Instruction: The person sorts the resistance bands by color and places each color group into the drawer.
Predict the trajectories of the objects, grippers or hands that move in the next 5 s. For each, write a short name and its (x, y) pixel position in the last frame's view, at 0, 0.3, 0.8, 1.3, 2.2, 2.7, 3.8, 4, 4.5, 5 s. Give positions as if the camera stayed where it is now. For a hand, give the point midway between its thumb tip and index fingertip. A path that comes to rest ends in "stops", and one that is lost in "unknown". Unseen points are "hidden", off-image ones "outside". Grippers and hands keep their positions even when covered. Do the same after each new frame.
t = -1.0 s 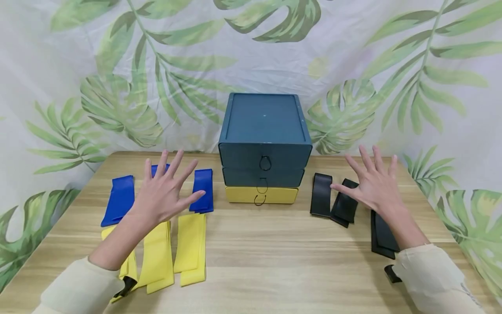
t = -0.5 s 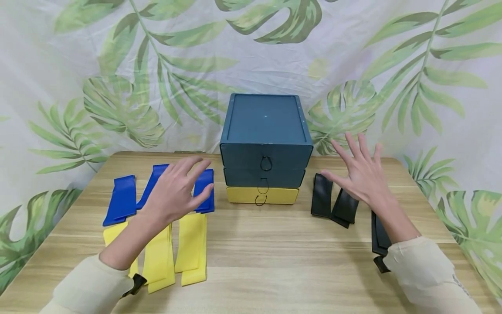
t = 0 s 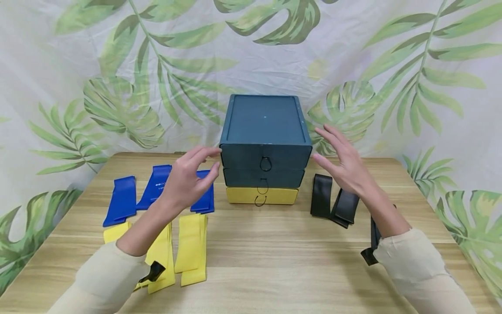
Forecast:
teal plastic drawer: (265, 157) (265, 157) (265, 157) (265, 157) (266, 157) (266, 160) (267, 178) stops
left hand: (213, 159) (225, 160) (242, 165) (254, 168) (257, 171) (259, 181) (261, 206) (261, 209) (256, 209) (210, 183)
right hand: (304, 141) (300, 133) (293, 126) stops

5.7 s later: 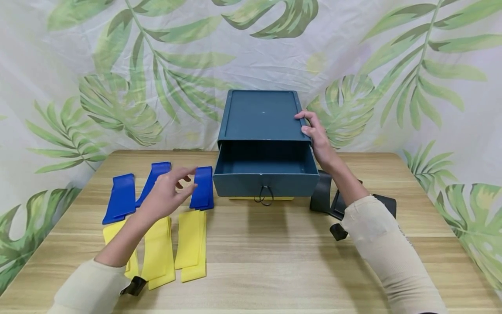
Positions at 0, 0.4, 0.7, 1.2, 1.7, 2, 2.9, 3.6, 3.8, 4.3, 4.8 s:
yellow resistance band: (192, 245) (192, 245) (192, 245) (200, 239) (203, 230) (212, 216) (236, 192) (220, 180) (211, 176) (207, 176) (190, 160)
left hand: (190, 176) (189, 196) (189, 213) (190, 211) (197, 201) (197, 196) (194, 184) (184, 163) (182, 157) (183, 154) (172, 126)

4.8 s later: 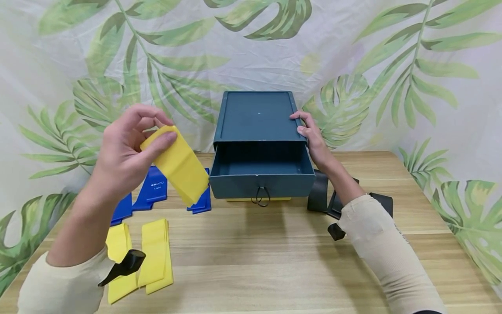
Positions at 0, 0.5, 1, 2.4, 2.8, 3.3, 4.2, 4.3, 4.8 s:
yellow resistance band: (180, 166) (198, 152) (236, 123) (292, 152) (268, 168) (268, 169) (265, 169) (264, 170) (260, 169)
left hand: (166, 129) (188, 118) (219, 85) (286, 129) (253, 151) (242, 155) (237, 162) (236, 162) (200, 151)

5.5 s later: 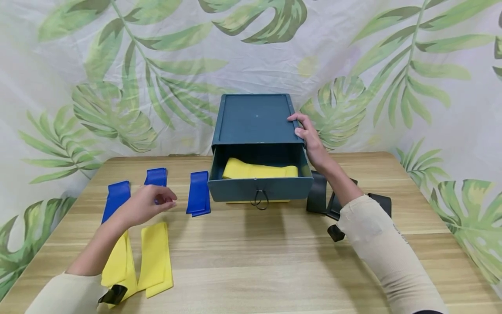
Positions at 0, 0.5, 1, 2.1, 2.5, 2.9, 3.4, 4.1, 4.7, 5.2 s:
yellow resistance band: (155, 258) (155, 258) (158, 260) (182, 233) (188, 215) (185, 207) (183, 189) (187, 186) (187, 168) (195, 137)
left hand: (169, 202) (157, 219) (154, 227) (167, 202) (167, 184) (166, 179) (165, 163) (171, 159) (169, 146) (173, 114)

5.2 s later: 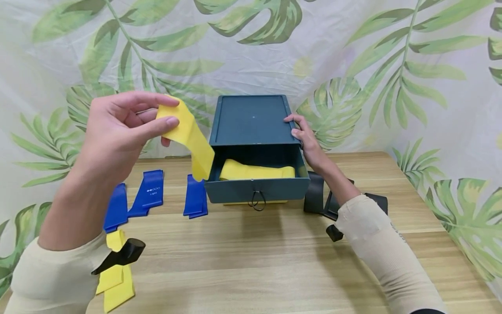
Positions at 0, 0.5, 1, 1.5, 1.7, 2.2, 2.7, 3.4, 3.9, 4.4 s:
yellow resistance band: (192, 138) (231, 131) (268, 137) (295, 142) (295, 153) (264, 167) (260, 170) (257, 171) stops
left hand: (170, 115) (213, 108) (256, 115) (285, 119) (278, 132) (247, 151) (233, 158) (231, 163) (228, 165) (199, 157)

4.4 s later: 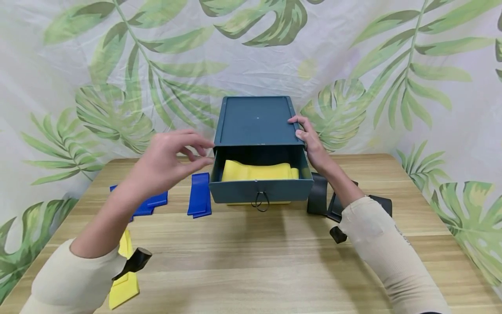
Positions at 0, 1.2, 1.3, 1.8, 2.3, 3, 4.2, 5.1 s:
yellow resistance band: (124, 274) (124, 274) (124, 274) (117, 267) (130, 258) (167, 230) (178, 224) (185, 211)
left hand: (204, 157) (133, 213) (130, 218) (117, 232) (129, 224) (158, 196) (170, 197) (173, 185)

